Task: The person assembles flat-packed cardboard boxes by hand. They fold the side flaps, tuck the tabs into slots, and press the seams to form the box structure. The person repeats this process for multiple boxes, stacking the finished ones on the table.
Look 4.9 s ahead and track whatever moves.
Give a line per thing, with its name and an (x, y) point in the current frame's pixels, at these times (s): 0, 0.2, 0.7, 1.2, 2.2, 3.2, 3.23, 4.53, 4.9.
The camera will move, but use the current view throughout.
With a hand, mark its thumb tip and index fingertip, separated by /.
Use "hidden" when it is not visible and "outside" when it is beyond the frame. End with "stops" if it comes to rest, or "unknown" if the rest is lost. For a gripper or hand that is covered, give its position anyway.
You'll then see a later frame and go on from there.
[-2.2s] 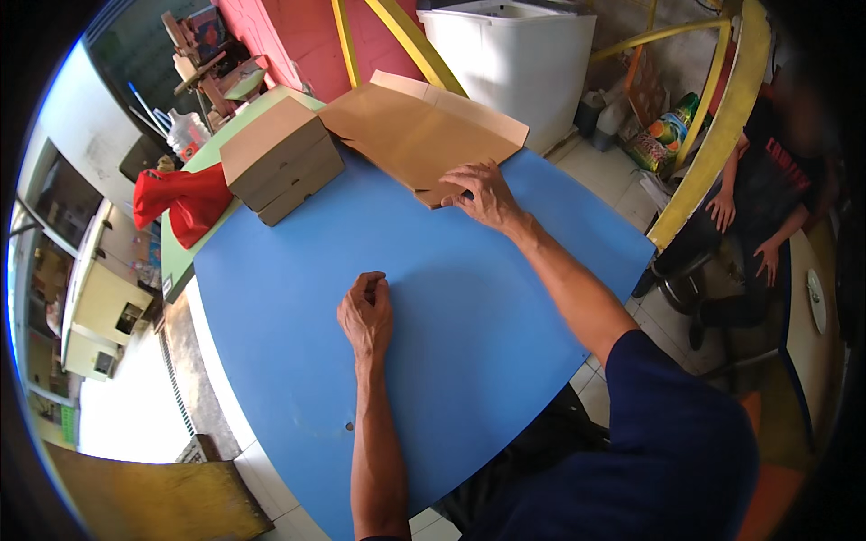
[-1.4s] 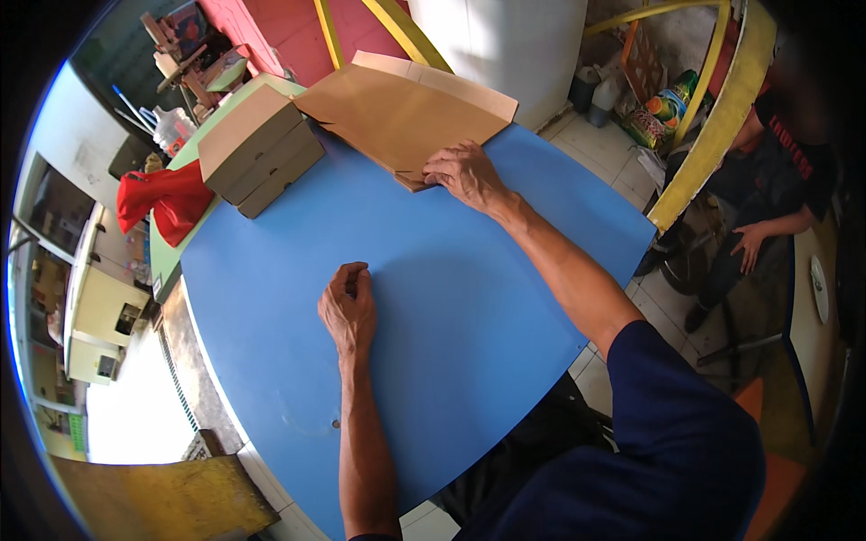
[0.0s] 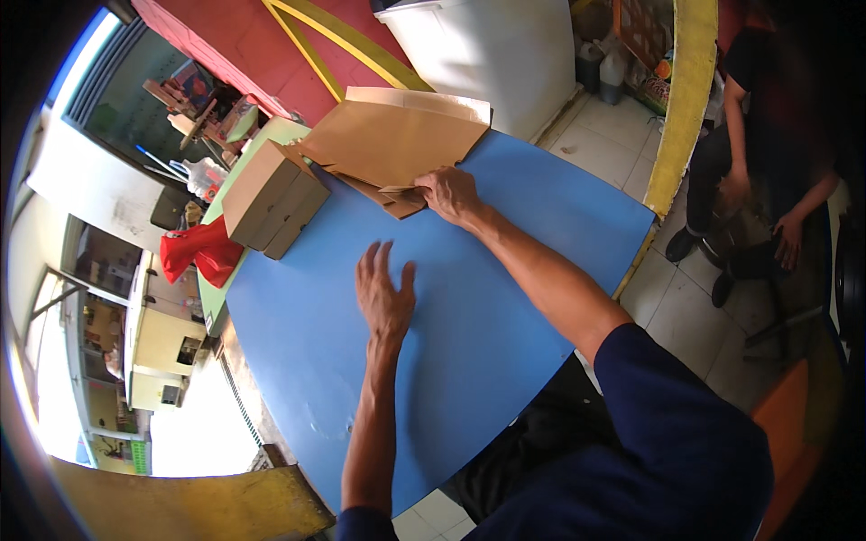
flat brown cardboard box blank: (392, 141) (395, 143) (395, 138) (393, 129) (363, 234) (526, 314) (531, 321) (442, 401) (396, 423)
left hand: (407, 265)/(389, 244) (422, 225)/(406, 196) (416, 222)/(409, 206) (418, 209)/(408, 197) (397, 216)/(379, 203) (299, 402)/(264, 324) (309, 407)/(259, 311) (248, 376)/(243, 357) (197, 411)/(180, 347)
right hand: (424, 190)/(422, 188) (420, 188)/(416, 186) (414, 177)/(419, 177) (406, 140)/(409, 140) (584, 302)/(557, 267) (710, 203)/(683, 115) (710, 190)/(678, 95) (258, 364)/(289, 335) (269, 356)/(270, 332)

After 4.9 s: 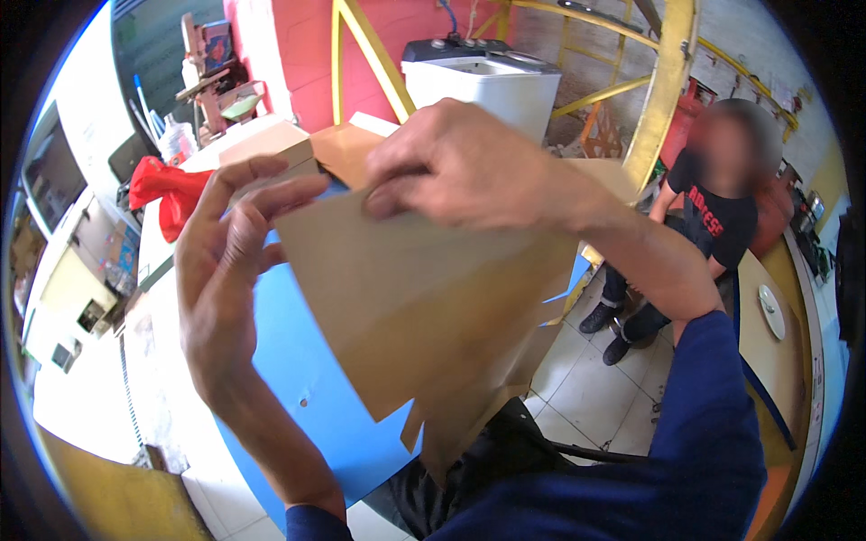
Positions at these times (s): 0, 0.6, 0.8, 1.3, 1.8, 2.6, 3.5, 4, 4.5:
flat brown cardboard box blank: (440, 318) (427, 313) (415, 319) (433, 315) (457, 293) (486, 271) (454, 295) (424, 288) (432, 256)
left hand: (305, 209)/(292, 164) (251, 220)/(247, 238) (234, 201)/(241, 218) (248, 202)/(273, 188) (364, 275)/(340, 158) (343, 194)/(321, 148) (264, 158)/(283, 151) (297, 159)/(314, 174) (314, 173)/(330, 181)
right hand: (382, 209)/(385, 196) (537, 162)/(530, 150) (552, 129)/(528, 63) (525, 97)/(522, 87) (529, 92)/(530, 88) (551, 57)/(543, 45) (511, 78)/(486, 51) (526, 66)/(514, 44) (331, 333)/(352, 268)

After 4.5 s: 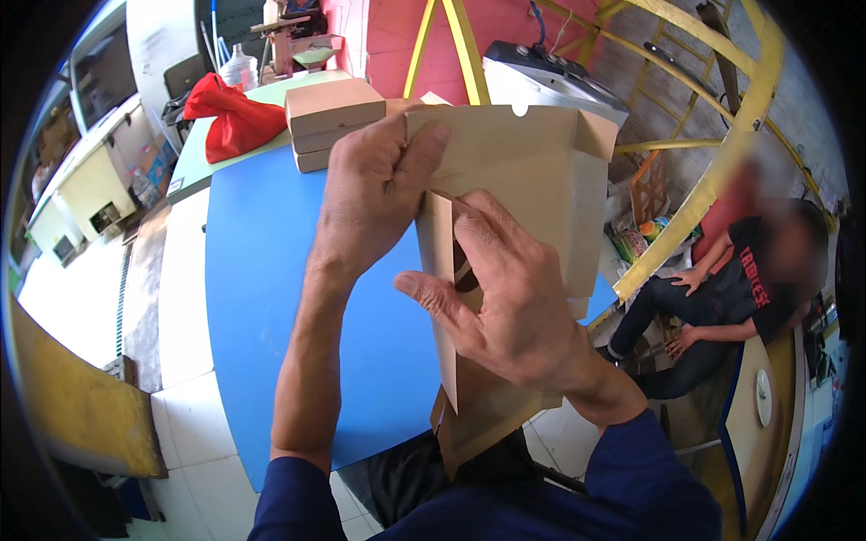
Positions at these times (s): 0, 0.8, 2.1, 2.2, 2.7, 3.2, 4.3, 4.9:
flat brown cardboard box blank: (528, 237) (471, 298) (512, 329) (503, 323) (475, 333) (465, 334) (464, 348) (480, 335)
left hand: (436, 123)/(440, 138) (359, 138)/(342, 105) (402, 218)/(425, 217) (391, 221)/(413, 221) (375, 256)/(392, 250) (413, 322)/(413, 323) (398, 312)/(405, 325) (383, 310)/(385, 305)
right hand: (411, 281)/(447, 224) (671, 182)/(626, 161) (597, 219)/(575, 215) (582, 236)/(561, 233) (536, 285)/(523, 283) (531, 309)/(522, 294) (520, 315)/(510, 315) (529, 279)/(517, 271)

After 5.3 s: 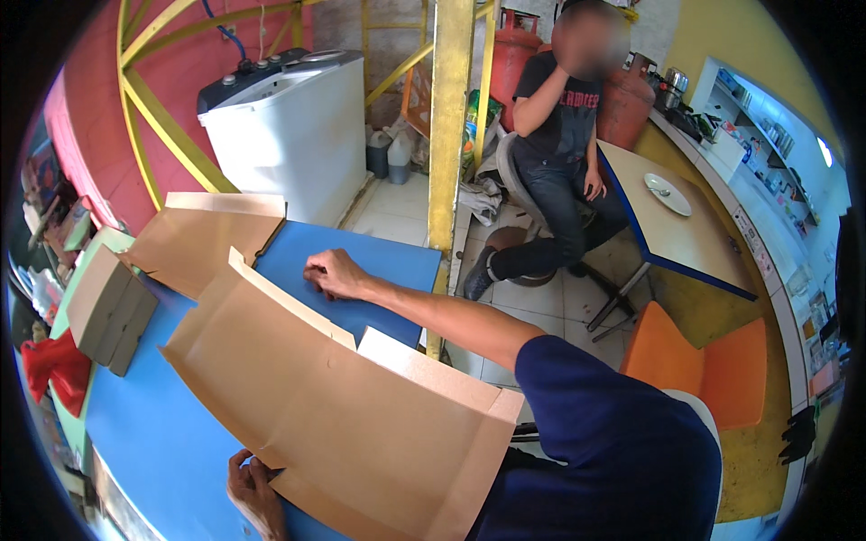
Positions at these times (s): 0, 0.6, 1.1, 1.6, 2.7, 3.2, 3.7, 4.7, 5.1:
right hand: (306, 271)/(308, 278) (308, 251)/(309, 258) stops

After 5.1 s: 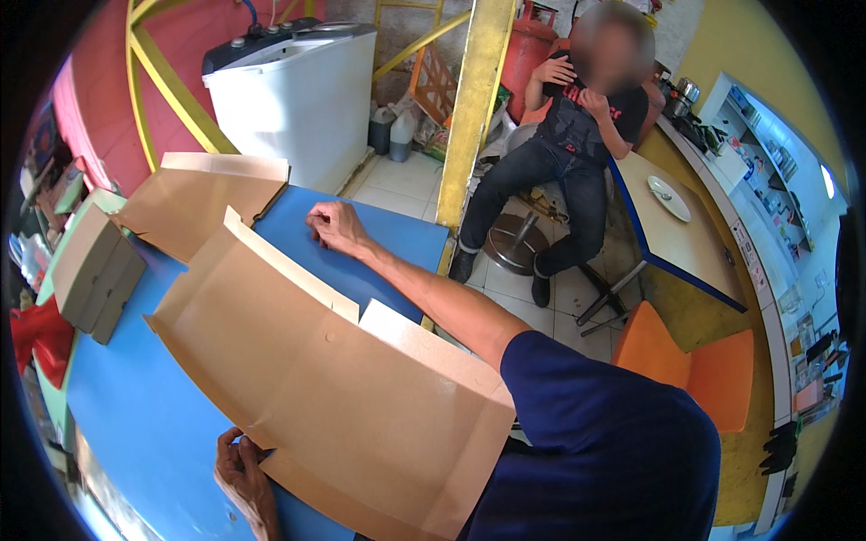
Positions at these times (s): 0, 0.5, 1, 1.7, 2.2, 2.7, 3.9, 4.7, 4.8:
flat brown cardboard box blank: (327, 369) (327, 369) (329, 397) (342, 427) (348, 428) (334, 455) (312, 444) stops
left hand: (240, 437)/(244, 429) (240, 438)/(245, 431) (241, 451)/(252, 450) (301, 481)/(316, 482) (341, 508)/(356, 513) (378, 540)/(384, 533) outside/(396, 536) outside/(417, 540) outside/(423, 539)
right hand: (308, 219)/(308, 225) (307, 218)/(308, 225) (373, 299)/(370, 300) (397, 371)/(389, 380) (424, 383)/(417, 393) (428, 426)/(425, 427) (464, 423)/(440, 412) (473, 437)/(462, 442) (472, 436)/(461, 438)

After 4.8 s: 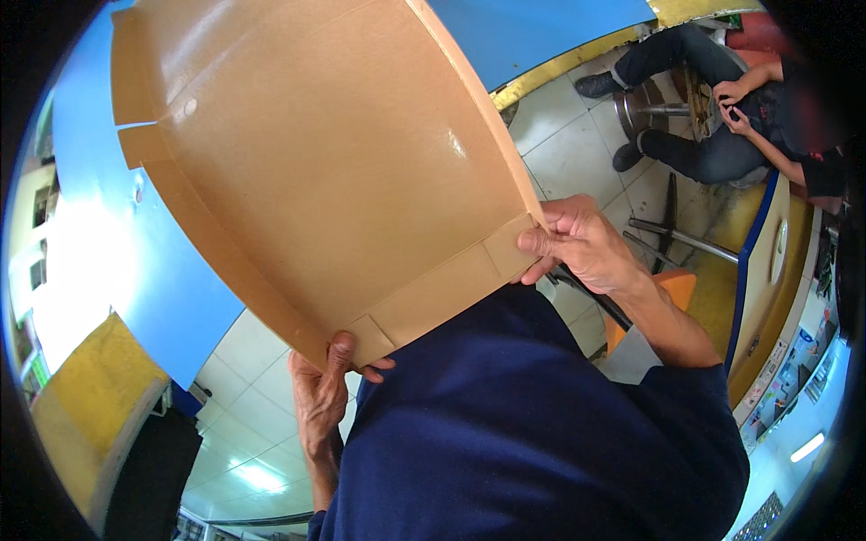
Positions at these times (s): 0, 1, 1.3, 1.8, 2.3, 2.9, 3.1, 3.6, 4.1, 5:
flat brown cardboard box blank: (311, 115) hidden hidden hidden hidden hidden hidden hidden (256, 7) outside

